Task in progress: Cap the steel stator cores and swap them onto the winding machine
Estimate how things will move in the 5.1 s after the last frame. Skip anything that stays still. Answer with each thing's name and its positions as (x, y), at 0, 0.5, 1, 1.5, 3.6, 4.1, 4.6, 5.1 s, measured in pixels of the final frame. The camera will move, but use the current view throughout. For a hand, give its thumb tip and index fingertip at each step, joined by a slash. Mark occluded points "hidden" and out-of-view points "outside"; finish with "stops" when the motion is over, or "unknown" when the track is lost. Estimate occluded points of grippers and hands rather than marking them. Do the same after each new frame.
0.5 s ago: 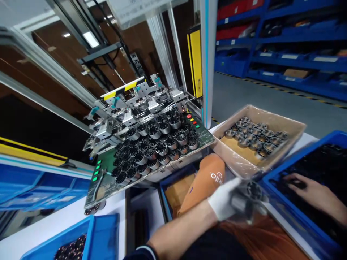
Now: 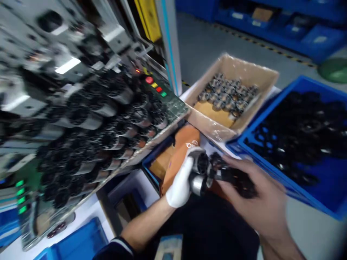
pair of steel stator cores: (199, 173) (200, 177) (200, 172) (204, 170) (208, 182) (203, 177) (207, 175) (205, 174)
handful of black plastic caps: (234, 178) (230, 192) (230, 195) (236, 187) (240, 167) (297, 151) (247, 195) (241, 189)
left hand: (189, 156)/(203, 154) (193, 165)/(206, 163) (205, 170)/(206, 158) (191, 150)/(205, 151) (205, 164)/(215, 170) (201, 156)/(208, 165) (197, 155)/(208, 162) unknown
right hand: (222, 177)/(223, 161) (216, 182)/(215, 163) (215, 183)/(212, 171) (223, 180)/(221, 184) (259, 150)/(258, 141) (278, 150)/(282, 148) (226, 190)/(239, 196) (218, 186)/(222, 167)

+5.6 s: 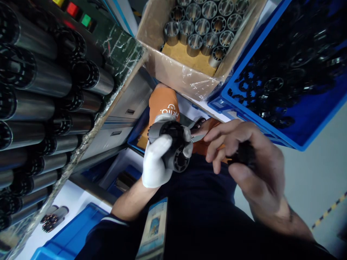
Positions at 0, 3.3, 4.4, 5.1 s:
pair of steel stator cores: hidden hidden outside (196, 130)
handful of black plastic caps: (242, 155) (260, 99) hidden hidden
handful of black plastic caps: hidden hidden (304, 77) (241, 140)
left hand: (177, 131)/(176, 124) (173, 109)/(162, 94) unknown
right hand: (211, 167)/(219, 157) (249, 100)/(251, 96) (295, 66)/(276, 73) (233, 138)/(229, 108)

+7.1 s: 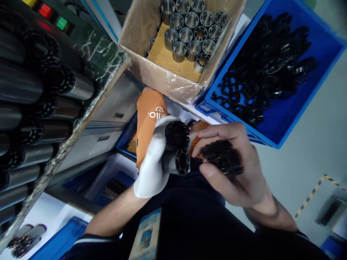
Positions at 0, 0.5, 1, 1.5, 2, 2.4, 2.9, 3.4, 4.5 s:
pair of steel stator cores: (177, 148) (173, 146) (170, 143) (166, 138) (181, 151) (185, 161) (182, 155) hidden (169, 149)
handful of black plastic caps: (222, 157) (206, 163) (202, 166) (205, 167) (200, 167) (244, 94) (271, 98) (229, 155) (222, 150)
right hand: (197, 167)/(203, 135) (184, 171)/(183, 148) (177, 173)/(181, 151) (181, 163)/(195, 156) (184, 171)/(193, 158) (235, 97)/(238, 94) (254, 96)/(252, 90) (193, 167)/(203, 141) (226, 154)/(218, 151)

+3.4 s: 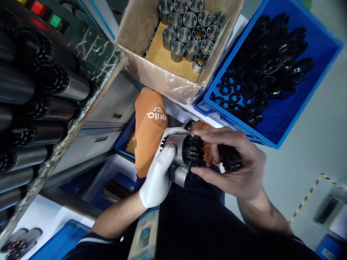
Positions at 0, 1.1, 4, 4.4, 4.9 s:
handful of black plastic caps: (227, 157) (220, 151) hidden hidden hidden
right hand: (190, 168)/(201, 142) (224, 155)/(216, 152) unknown

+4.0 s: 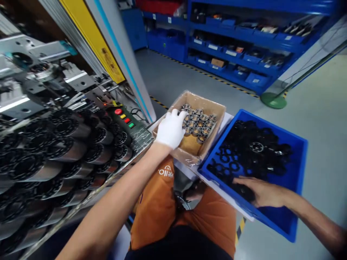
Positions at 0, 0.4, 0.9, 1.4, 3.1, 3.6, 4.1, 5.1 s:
pair of steel stator cores: hidden hidden (185, 114) (181, 219) hidden (166, 213) (171, 211) (165, 219)
handful of black plastic caps: hidden (242, 184) (240, 181) (227, 214) (205, 241) (197, 248) (198, 246) (188, 226)
left hand: (181, 128)/(183, 117) (186, 129)/(186, 122) (192, 126)/(188, 111) (172, 198)/(191, 191) unknown

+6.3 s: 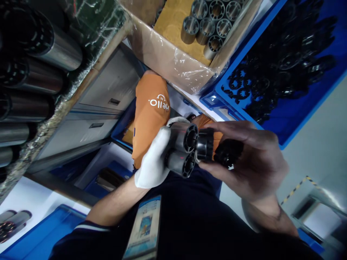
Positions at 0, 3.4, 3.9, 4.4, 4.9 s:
pair of steel stator cores: (197, 30) (197, 30) (197, 30) (197, 30) (194, 23)
handful of black plastic caps: (223, 150) hidden hidden (262, 109) (252, 110)

